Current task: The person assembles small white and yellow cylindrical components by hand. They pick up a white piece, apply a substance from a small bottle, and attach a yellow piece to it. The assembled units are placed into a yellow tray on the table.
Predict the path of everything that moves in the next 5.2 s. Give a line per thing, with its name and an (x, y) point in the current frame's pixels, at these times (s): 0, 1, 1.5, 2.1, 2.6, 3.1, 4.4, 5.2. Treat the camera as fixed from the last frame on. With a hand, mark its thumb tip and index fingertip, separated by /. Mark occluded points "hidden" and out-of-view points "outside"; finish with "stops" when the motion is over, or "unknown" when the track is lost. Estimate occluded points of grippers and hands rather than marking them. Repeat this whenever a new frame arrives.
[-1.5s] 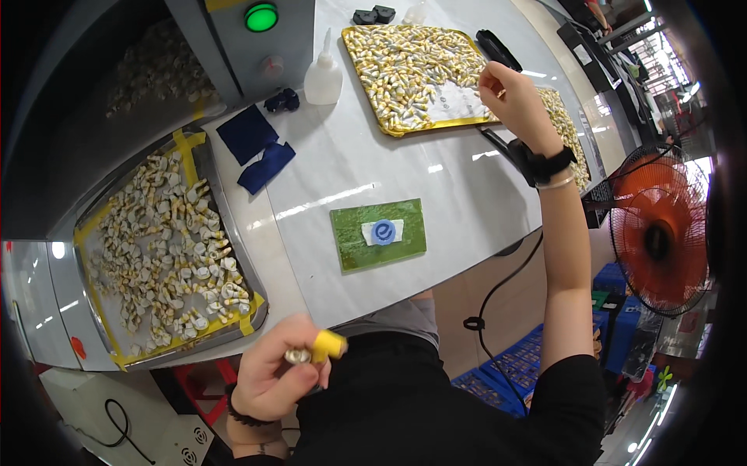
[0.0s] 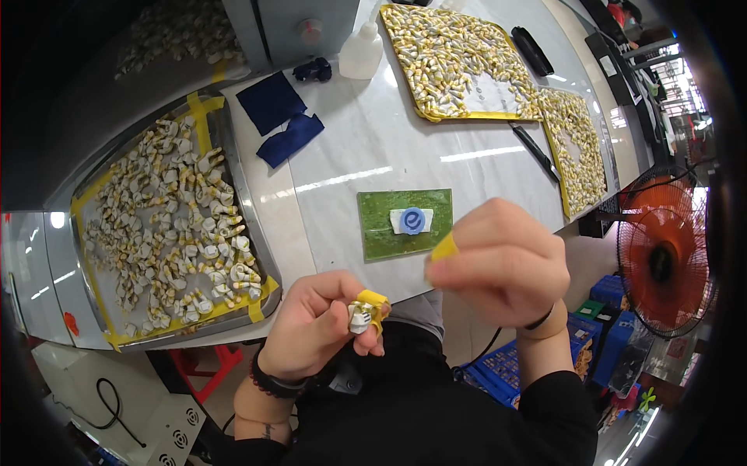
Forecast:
white and gold figurine torso: (360, 317) (402, 334) (317, 341) (323, 350) (334, 359) (323, 347) (382, 359) (389, 351)
small white and yellow figurine arm: hidden (423, 344) (330, 353) (337, 365) (350, 374) (341, 361) (407, 364) (413, 362)
small white and yellow figurine arm: hidden hidden hidden hidden (428, 234) (421, 227) (397, 344) (410, 341)
left hand: (330, 312)/(376, 305) (409, 354)/(403, 314) (334, 365)/(319, 316) (334, 378)/(322, 329) (345, 388)/(336, 337) (336, 375)/(324, 323) (405, 362)/(377, 341) (408, 354)/(389, 324)
right hand: (436, 269)/(434, 262) (449, 327)/(440, 323) (606, 152)/(612, 139) (577, 134)/(577, 133) (449, 242)/(439, 234) (445, 235)/(433, 226) (400, 333)/(423, 336) (425, 331)/(425, 324)

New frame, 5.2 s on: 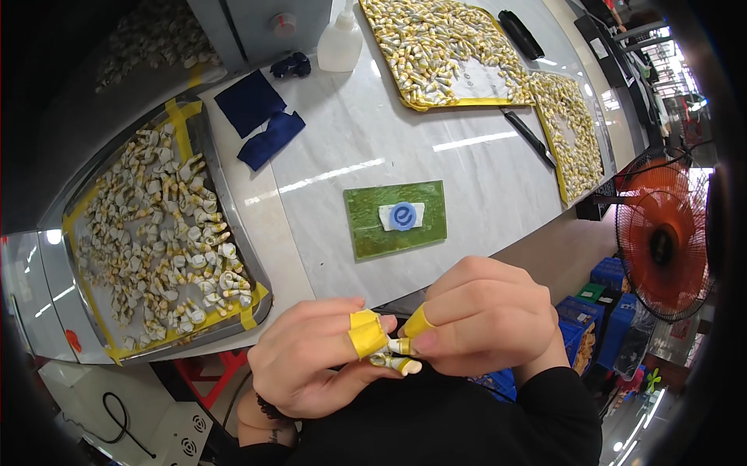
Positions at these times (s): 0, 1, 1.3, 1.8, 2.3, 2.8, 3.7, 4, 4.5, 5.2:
white and gold figurine torso: hidden hidden hidden hidden hidden (261, 364) (293, 333) (283, 331) (299, 320) (361, 325)
small white and yellow figurine arm: hidden hidden hidden hidden hidden hidden hidden (425, 223) (411, 252) (378, 315)
left hand: (403, 357)/(379, 329) (130, 303)/(107, 280) (139, 87)/(136, 62) (146, 71)/(145, 59) (306, 401)/(304, 375) (266, 388)/(289, 336) (293, 357)/(298, 297) (277, 360)/(282, 307) (284, 346)/(301, 301) (344, 335)/(362, 319)
right hand: (418, 334)/(416, 329) (496, 261)/(506, 256) (498, 273)/(508, 271) (531, 268)/(535, 255) (556, 117)/(555, 113) (562, 113)/(559, 110) (436, 224)/(427, 216) (441, 225)/(440, 221) (426, 226)/(417, 220) (403, 314)/(395, 306)

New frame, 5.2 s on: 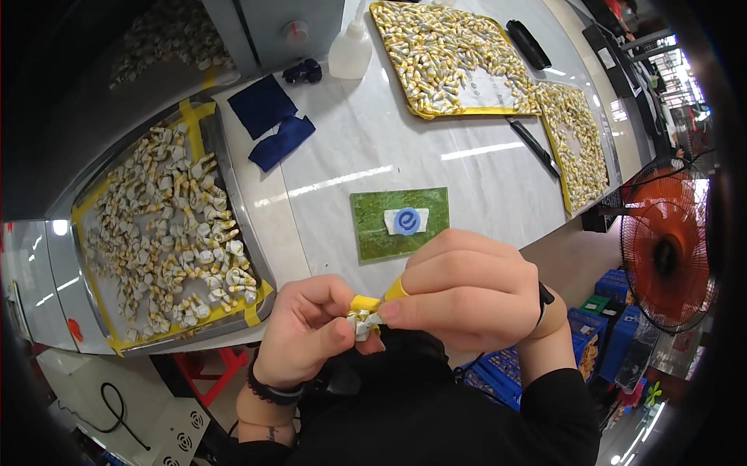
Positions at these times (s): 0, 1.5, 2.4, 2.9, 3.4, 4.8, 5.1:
white and gold figurine torso: (362, 324) (336, 329) (369, 359) (334, 319) (311, 305) (314, 319) (316, 314)
small white and yellow figurine arm: (378, 313) hidden (382, 344) (356, 317) hidden (335, 318) (335, 309)
small white and yellow figurine arm: hidden hidden hidden hidden (511, 89) (425, 226) (417, 243)
left hand: (344, 332)/(363, 319) (358, 350)/(330, 307) (391, 364)/(361, 336) (314, 340)/(340, 288) (261, 297)/(334, 288) (302, 341)/(317, 292) (288, 323)/(322, 301)
right hand: (403, 314)/(394, 303) (432, 237)/(423, 227) (389, 341)/(396, 338) (500, 153)/(504, 119) (512, 90)/(512, 83) (444, 236)/(436, 229) (439, 228)/(425, 223)

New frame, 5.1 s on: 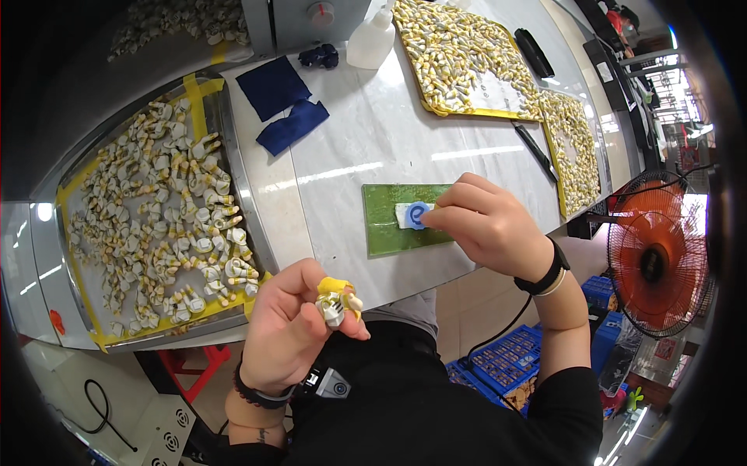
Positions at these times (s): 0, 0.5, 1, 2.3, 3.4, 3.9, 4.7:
white and gold figurine torso: (331, 309) (366, 316) (384, 323) (410, 365) (401, 345) (405, 336) (418, 382)
small white and yellow figurine arm: (353, 303) (391, 313) hidden (438, 366) (422, 362) (403, 360) (442, 396)
small white and yellow figurine arm: (431, 237) (420, 284) (387, 305) (430, 349) (430, 343) (417, 349) (452, 391)
left hand: (306, 319)/(334, 295) (341, 305)/(369, 312) (367, 305)/(384, 319) (423, 372)/(406, 345) (418, 387)/(395, 317) (401, 347)/(401, 298) (428, 382)/(418, 357)
right hand: (447, 224)/(435, 218) (436, 273)/(431, 265) (413, 296)/(407, 298) (433, 329)/(440, 322) (426, 337)/(429, 318) (425, 327)/(428, 322) (456, 367)/(444, 363)

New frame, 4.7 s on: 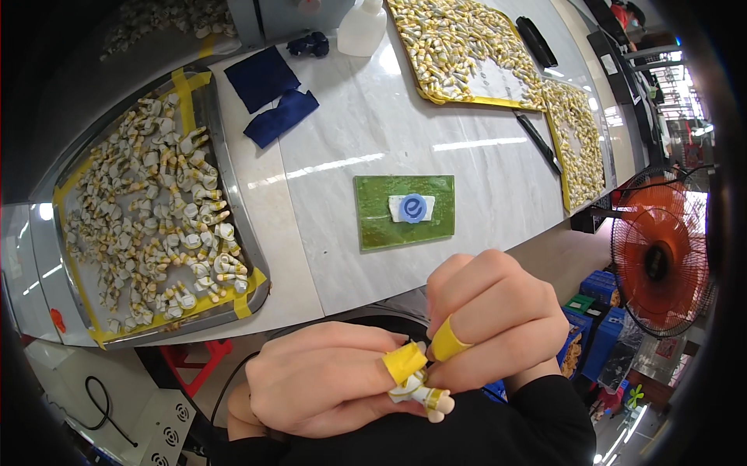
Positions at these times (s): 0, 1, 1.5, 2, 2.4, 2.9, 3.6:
white and gold figurine torso: (407, 387) (411, 378) (409, 382) (403, 369) (293, 343) hidden hidden
small white and yellow figurine arm: (432, 403) (418, 406) (413, 408) (415, 393) (316, 362) hidden hidden
small white and yellow figurine arm: (441, 400) (427, 400) (424, 404) (424, 386) (320, 352) hidden hidden
left hand: (419, 387)/(406, 362) (427, 387)/(402, 359) (422, 384)/(406, 361) (421, 387)/(402, 353) (283, 347)/(269, 325) (107, 181)/(96, 110) (170, 27)/(169, 10)
right hand: (447, 374)/(432, 371) (435, 376)/(437, 373) (447, 386)/(438, 376) (428, 363)/(429, 364) (441, 349)/(456, 328) (466, 304)/(479, 291) (509, 228)/(500, 232)

